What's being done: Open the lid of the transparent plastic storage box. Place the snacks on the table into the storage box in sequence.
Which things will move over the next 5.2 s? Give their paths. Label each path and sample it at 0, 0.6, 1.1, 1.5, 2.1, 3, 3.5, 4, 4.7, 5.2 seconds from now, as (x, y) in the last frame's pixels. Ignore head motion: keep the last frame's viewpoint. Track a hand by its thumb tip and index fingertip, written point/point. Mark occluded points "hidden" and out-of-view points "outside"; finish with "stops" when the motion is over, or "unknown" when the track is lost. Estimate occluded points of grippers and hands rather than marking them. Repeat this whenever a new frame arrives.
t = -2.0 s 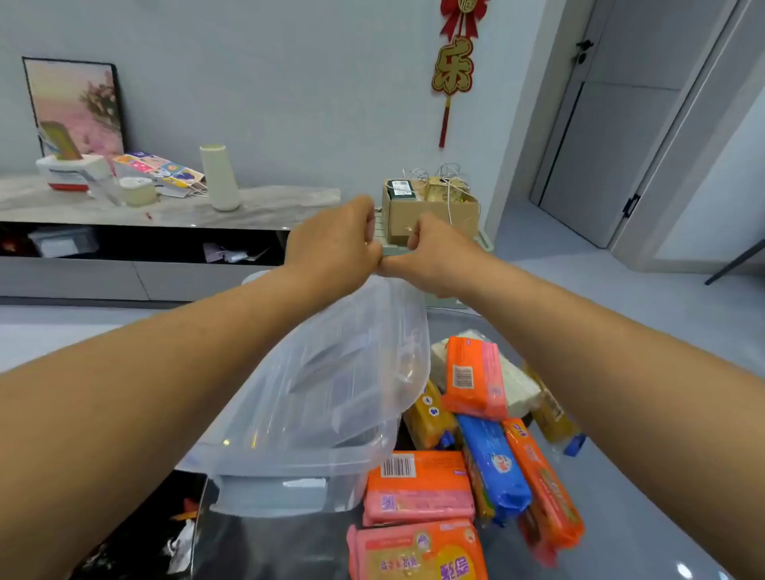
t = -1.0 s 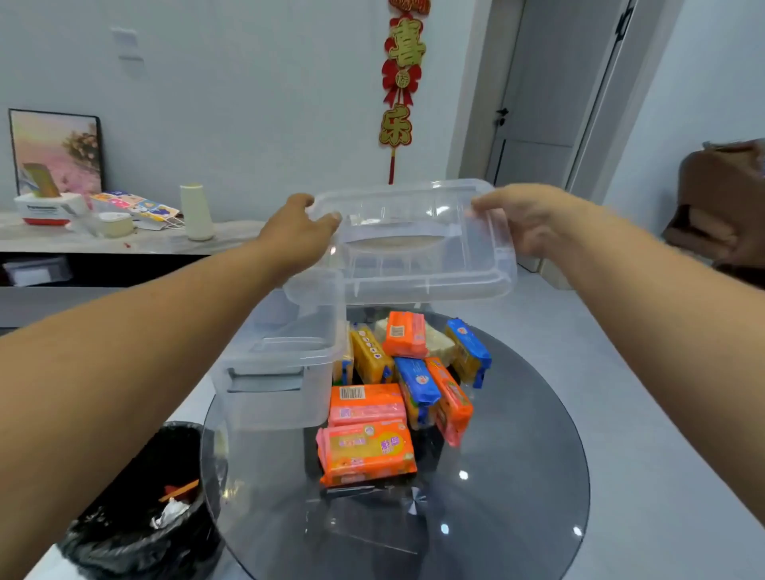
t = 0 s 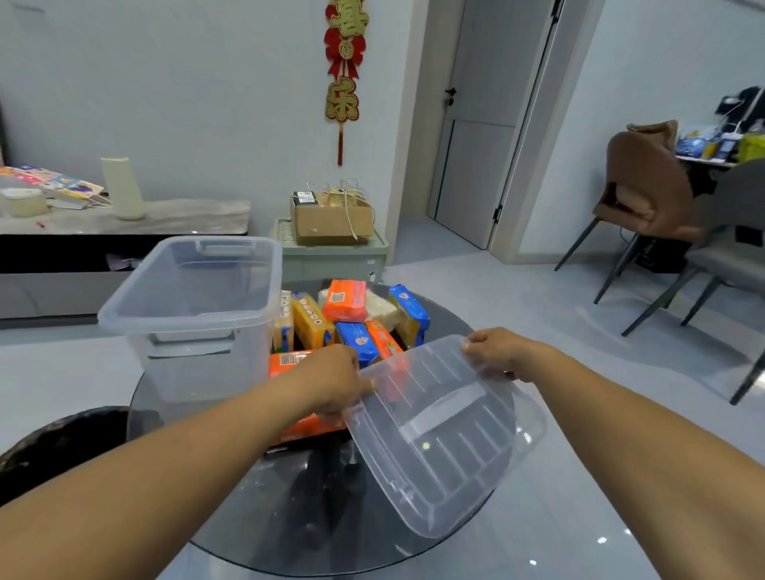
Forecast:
clear plastic lid: (442, 425) (448, 458) (458, 457) (438, 440) (435, 437) (332, 369) stops
clear plastic storage box: (203, 311) (203, 311) (203, 311) (203, 311) (203, 311) (183, 285) (180, 292) (182, 302) (177, 308) (194, 308)
orange snack pack: (385, 344) (385, 344) (385, 344) (385, 344) (385, 344) (387, 359) (385, 302) (218, 256) (157, 297) (167, 301)
left hand: (377, 381)/(356, 380) (385, 421)/(359, 416) (383, 429)/(362, 429) (375, 410)/(391, 400) (418, 437)/(419, 402) (276, 315)/(259, 314) (267, 317)/(256, 305) (138, 246)/(146, 249) (139, 285)/(140, 258) (144, 290)/(144, 252)
right hand: (463, 343)/(461, 353) (463, 359)/(458, 360) (480, 371)/(481, 376) (438, 354)/(434, 342) (424, 329)/(409, 332) (359, 337)/(375, 335) (371, 274)/(381, 275) (210, 226)/(216, 221) (194, 305)/(194, 286) (318, 289)/(348, 287)

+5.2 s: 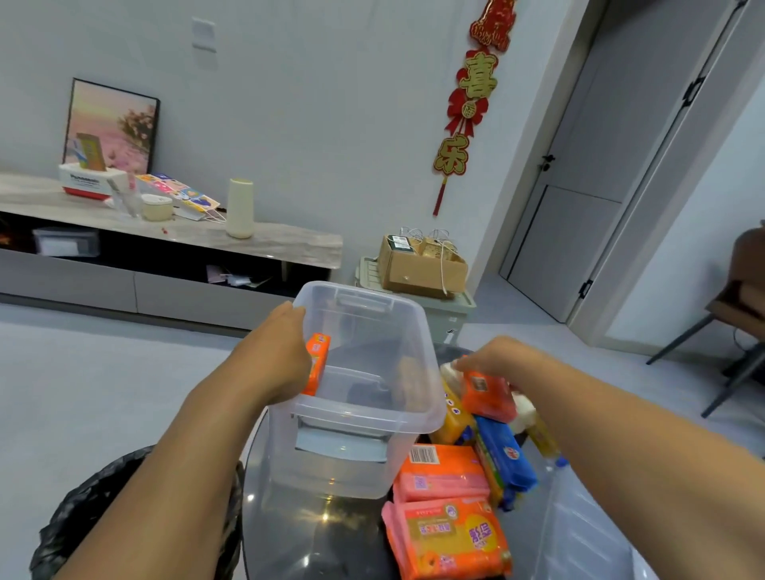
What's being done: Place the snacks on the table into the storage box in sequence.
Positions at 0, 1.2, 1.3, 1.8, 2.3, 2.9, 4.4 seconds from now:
orange snack pack: (488, 395) (330, 365) stops
yellow snack pack: (454, 419) (454, 419) (454, 419) (450, 421) (445, 423) (438, 263) (353, 372)
left hand: (296, 345)/(299, 299) (295, 348)/(301, 314) (294, 348)/(302, 313) (292, 347)/(302, 302) (297, 353)/(304, 312) (299, 345)/(302, 310) (289, 345)/(294, 309)
right hand: (456, 368)/(487, 370) (348, 340)/(345, 341) (370, 309)/(358, 308) (421, 392)/(442, 393) (402, 407)/(415, 376) (431, 234)/(440, 207) (410, 378)/(418, 378)

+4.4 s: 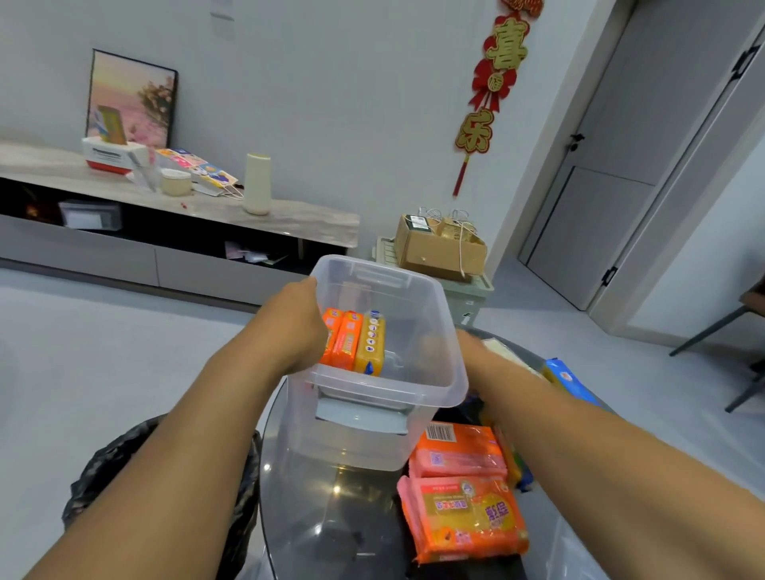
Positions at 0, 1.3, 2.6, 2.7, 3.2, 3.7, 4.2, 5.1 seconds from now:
clear plastic storage box: (373, 361) (373, 362) (373, 363) (373, 366) (367, 376) (370, 366) (376, 377) (376, 386)
pale yellow snack pack: (435, 356) (409, 358) stops
orange and pink snack pack: (458, 450) (458, 450) (473, 258) (407, 296) (339, 424) (348, 454) stops
orange and pink snack pack: (464, 517) (464, 517) (464, 517) (464, 517) (464, 517) (464, 517) (456, 528) (369, 395)
left hand: (306, 316)/(312, 281) (307, 315)/(315, 284) (320, 296)/(314, 272) (325, 288)/(321, 280) (322, 292)/(321, 300) (316, 315)/(338, 275) (301, 324)/(337, 278) (335, 291)/(331, 277)
right hand: (427, 357)/(435, 357) (413, 287)/(407, 292) (443, 287)/(454, 232) (381, 317)/(387, 272) (310, 376)/(318, 378) (432, 310)/(457, 331) outside/(428, 483) (341, 390)/(334, 389)

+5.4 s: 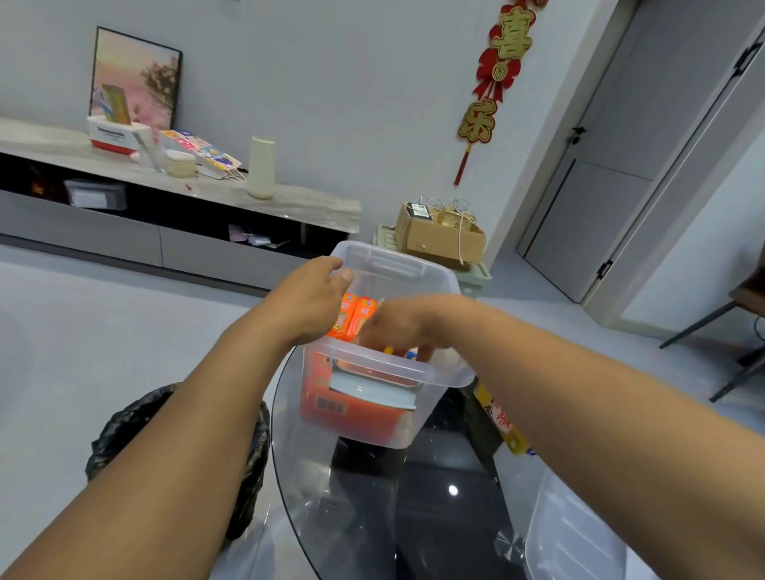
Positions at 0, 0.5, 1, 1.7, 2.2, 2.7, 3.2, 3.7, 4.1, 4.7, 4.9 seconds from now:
blue and yellow snack pack: (502, 419) (521, 408) (403, 241) (376, 348) stops
blue and yellow snack pack: (564, 378) (564, 378) (564, 378) (564, 378) (561, 379) (558, 379) (411, 251) (390, 280) (395, 281) (367, 271) (626, 374)
cream white snack pack: (510, 349) (510, 349) (510, 349) (510, 349) (510, 349) (510, 349) (510, 349) (510, 349) (495, 354) (433, 285) (402, 313)
left hand: (348, 268)/(341, 255) (354, 280)/(353, 265) (343, 268)/(338, 247) (325, 279)/(328, 238) (336, 283)/(343, 249) (344, 266)/(343, 250) (338, 270)/(343, 248) (360, 287)/(366, 258) (362, 283)/(362, 248) (371, 221)/(375, 233) (374, 230)/(392, 263)
right hand: (355, 348)/(359, 350) (497, 402)/(524, 386) (406, 249)/(402, 204) (396, 337)/(394, 328) (400, 316)/(393, 314) (543, 384)/(556, 358) (420, 256)/(409, 236) (410, 242)/(423, 244) (469, 373)/(499, 333) (405, 279)/(428, 282) (364, 288)/(395, 282)

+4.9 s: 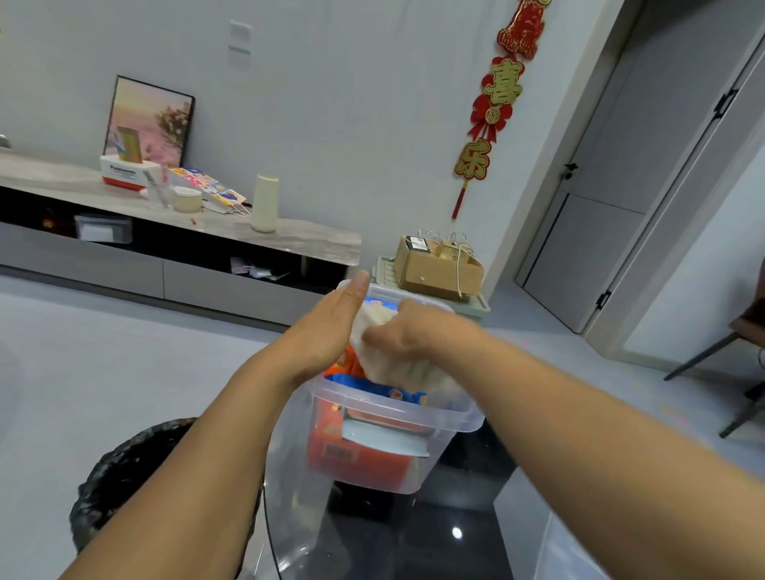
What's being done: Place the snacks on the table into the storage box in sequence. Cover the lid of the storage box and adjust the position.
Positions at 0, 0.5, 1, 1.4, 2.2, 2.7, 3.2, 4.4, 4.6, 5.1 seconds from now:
clear plastic lid: (571, 556) (571, 556) (571, 556) outside outside hidden outside (611, 389) (600, 385) (581, 372)
clear plastic storage box: (387, 397) (410, 392) (446, 388) (444, 392) (479, 433) (487, 426) (486, 443) (493, 429) (488, 429) (480, 415)
cream white snack pack: (400, 349) (486, 388) stops
left hand: (370, 275)/(388, 305) (402, 318)/(389, 285) (432, 352)/(427, 294) (416, 344)/(417, 334) (443, 351)/(416, 302) (435, 405)/(420, 394) (391, 315)/(417, 355) (423, 345)/(416, 357) (418, 341)/(414, 349) (412, 331)/(411, 342)
right hand: (360, 328)/(392, 321) (497, 286)/(483, 298) (582, 425)/(559, 425) (648, 567)/(605, 556) outside outside (583, 385)/(560, 354) (582, 386)/(568, 400) (580, 390)/(569, 398) (576, 377)/(559, 381)

